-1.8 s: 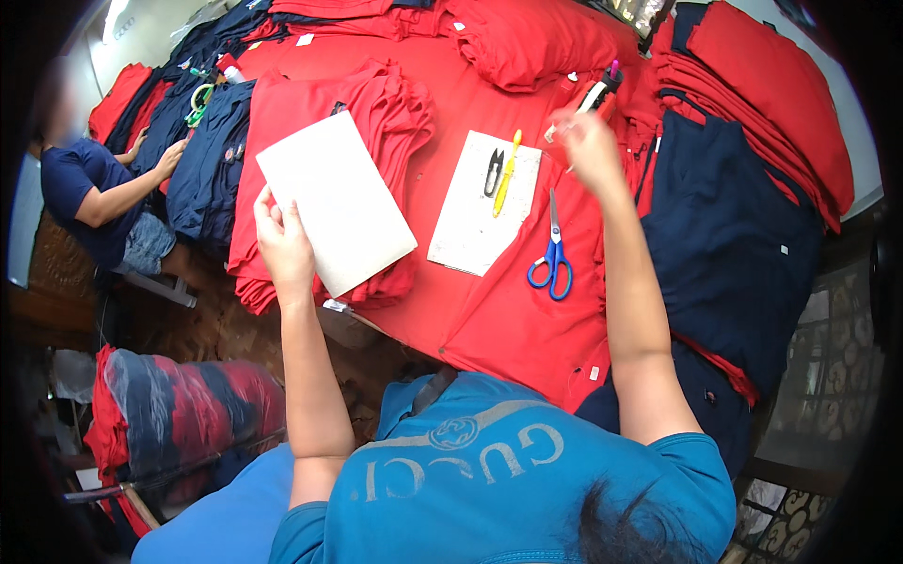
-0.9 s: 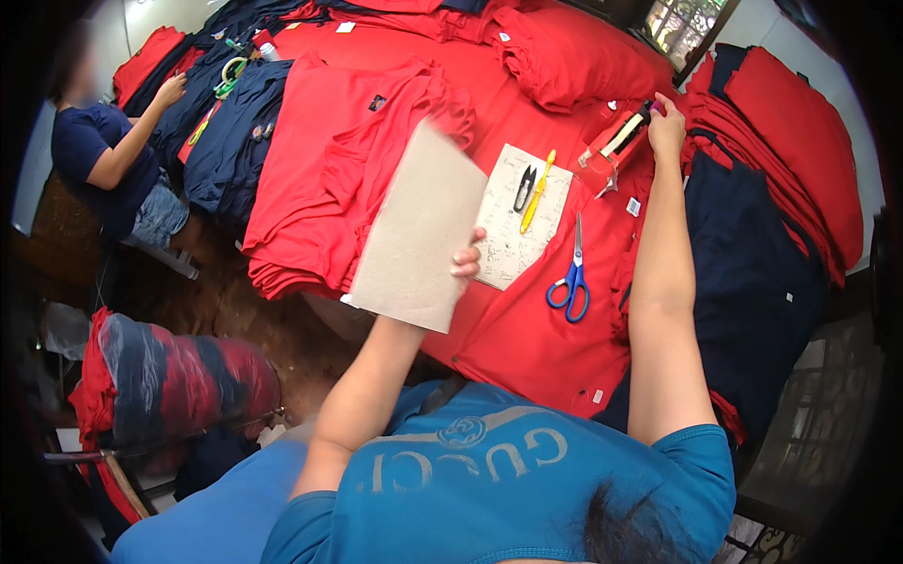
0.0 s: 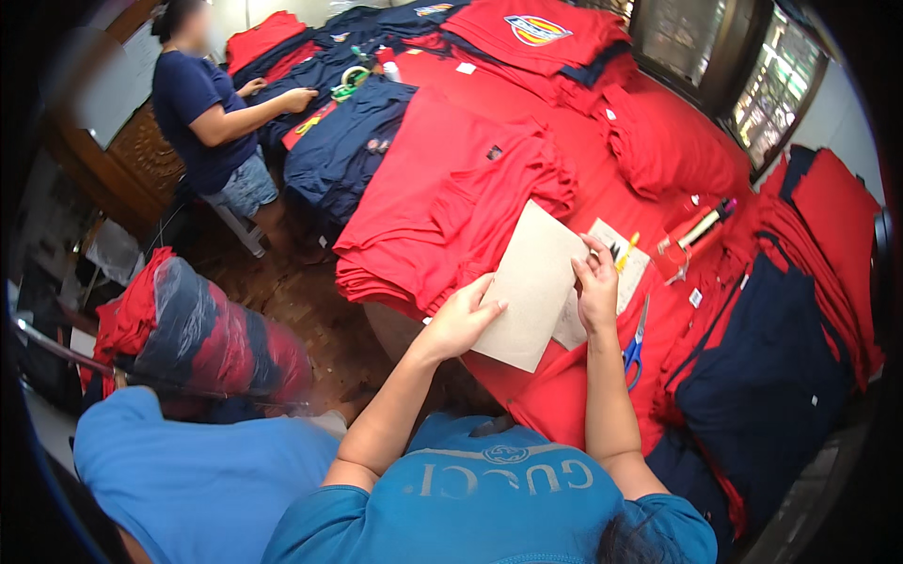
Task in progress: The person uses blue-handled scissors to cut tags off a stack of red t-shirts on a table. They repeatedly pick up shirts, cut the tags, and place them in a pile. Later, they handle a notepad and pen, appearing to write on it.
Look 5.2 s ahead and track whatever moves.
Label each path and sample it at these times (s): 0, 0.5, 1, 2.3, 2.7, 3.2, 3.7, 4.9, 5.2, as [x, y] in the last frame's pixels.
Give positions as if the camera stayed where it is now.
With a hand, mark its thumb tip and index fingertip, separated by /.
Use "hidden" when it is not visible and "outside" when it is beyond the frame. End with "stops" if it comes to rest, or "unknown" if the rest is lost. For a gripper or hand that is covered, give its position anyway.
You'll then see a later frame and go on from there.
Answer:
notepad with plain cardboard cover: [528, 285] [487, 270] [484, 283] [513, 250] [540, 265] [576, 250] [559, 274] [504, 296] [509, 268]
small white handwritten paper slip: hidden hidden hidden hidden [500, 240] [539, 251] hidden [336, 323] [290, 231]
left hand: [503, 299]/[503, 273] [454, 282]/[443, 246] [450, 312]/[430, 294] [472, 282]/[465, 244] [505, 307]/[503, 261] [549, 346]/[559, 303] [451, 363]/[463, 347] [326, 329]/[326, 329] [282, 267]/[274, 258]
right hand: [572, 261]/[580, 237] [539, 239]/[546, 229] [538, 257]/[546, 250] [575, 257]/[581, 226] [544, 268]/[574, 226] [582, 278]/[602, 232] [572, 274]/[581, 248] [488, 358]/[499, 309] [519, 337]/[508, 297]

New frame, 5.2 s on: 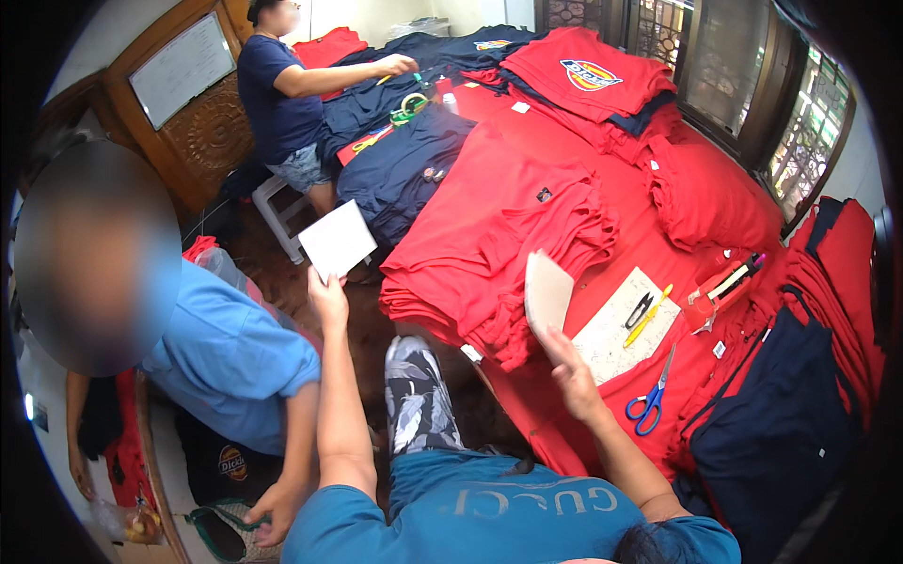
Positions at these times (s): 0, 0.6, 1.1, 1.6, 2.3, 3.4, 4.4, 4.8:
notepad with plain cardboard cover: [547, 303] [517, 268] [527, 280] [534, 283] [531, 300] [476, 214] [449, 210] [459, 219]
small white handwritten paper slip: [337, 241] [359, 206] [412, 234] [435, 242] [487, 294] [460, 217] hidden hidden
clear ballpoint pen with black cap: hidden hidden hidden [451, 152] [451, 152] [451, 152] [496, 153] [519, 209]
left hand: [324, 274]/[318, 264] [341, 248]/[335, 234] [391, 272]/[389, 262] [419, 274]/[401, 254] [499, 340]/[492, 322] [457, 235]/[461, 227] [432, 223]/[430, 198] [500, 250]/[508, 238]
right hand: [549, 369]/[542, 331] [521, 326]/[509, 306] [573, 285]/[551, 291] [592, 281]/[574, 276] [602, 306]/[582, 299] [493, 247]/[482, 243] [503, 182]/[524, 148] [513, 228]/[517, 226]

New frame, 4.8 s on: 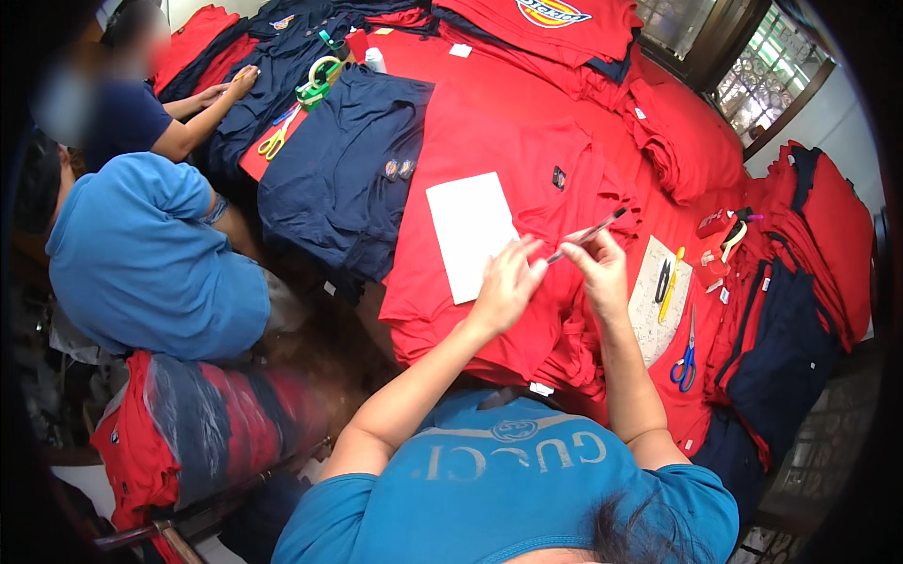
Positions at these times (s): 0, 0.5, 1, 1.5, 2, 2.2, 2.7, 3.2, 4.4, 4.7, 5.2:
notepad with plain cardboard cover: [473, 234] [478, 231] [465, 218] [471, 209] [474, 205] [469, 208] [471, 205] [498, 197] [507, 212] stops
clear ballpoint pen with black cap: [587, 235] [606, 190] [523, 231] [519, 227] [532, 227] [520, 233] [478, 256] [578, 208] [527, 163] [525, 164] [515, 165]
left hand: [546, 271]/[538, 245] [499, 289]/[490, 264] [463, 288]/[448, 258] [430, 238]/[440, 238] [451, 241]/[450, 232] [450, 243]/[448, 226] [446, 243]/[449, 226] [447, 245]/[444, 221] [516, 228]/[506, 194] [514, 227]/[500, 192] [516, 218]/[486, 179]
right hand: [562, 246]/[565, 242] [586, 179]/[580, 173] [496, 238]/[508, 199] [515, 227]/[509, 197] [517, 225]/[517, 198] [500, 236]/[503, 207] [468, 269]/[462, 236] [572, 207]/[575, 181] [507, 143]/[497, 145] [503, 150]/[495, 156] [495, 158]/[498, 172]

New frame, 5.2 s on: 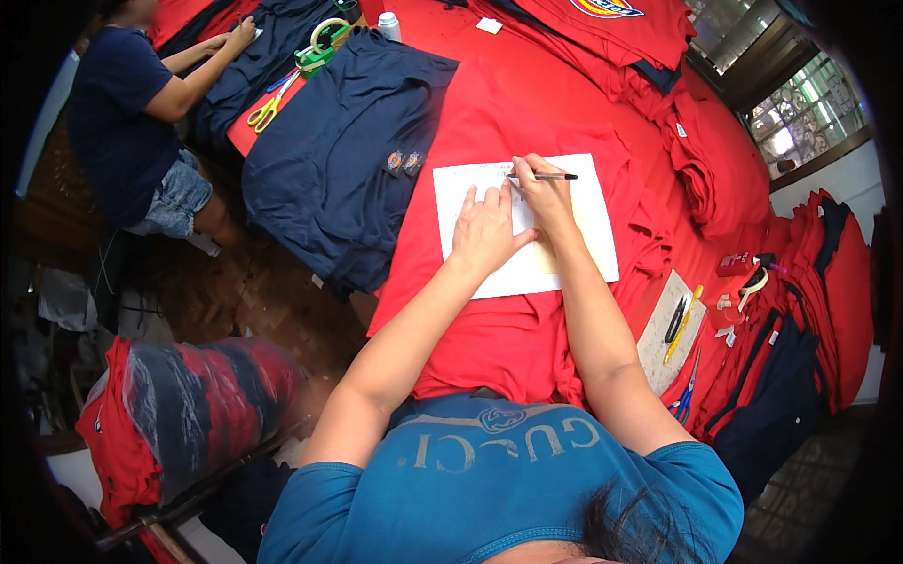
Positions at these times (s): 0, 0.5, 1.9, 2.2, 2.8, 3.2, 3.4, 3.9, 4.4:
notepad with plain cardboard cover: [525, 226] [526, 228] [525, 231] [536, 240] stops
clear ballpoint pen with black cap: [543, 176] [544, 175] [544, 229] [552, 239] [553, 245] [551, 256] [555, 256] [590, 193] [589, 201]
left hand: [532, 233]/[504, 183] [532, 233]/[505, 185] [394, 185]/[361, 148] [381, 179]/[363, 160] [497, 309]/[515, 278] [500, 311]/[512, 282] [501, 311]/[513, 284] [491, 258]/[489, 232] [507, 260]/[506, 232]
right hand: [518, 161]/[520, 177] [521, 159]/[521, 175] [525, 223]/[529, 196] [538, 224]/[541, 206] [530, 219]/[510, 222] [530, 230]/[512, 234] [534, 227]/[517, 231] [567, 164]/[546, 170] [570, 174]/[552, 186]

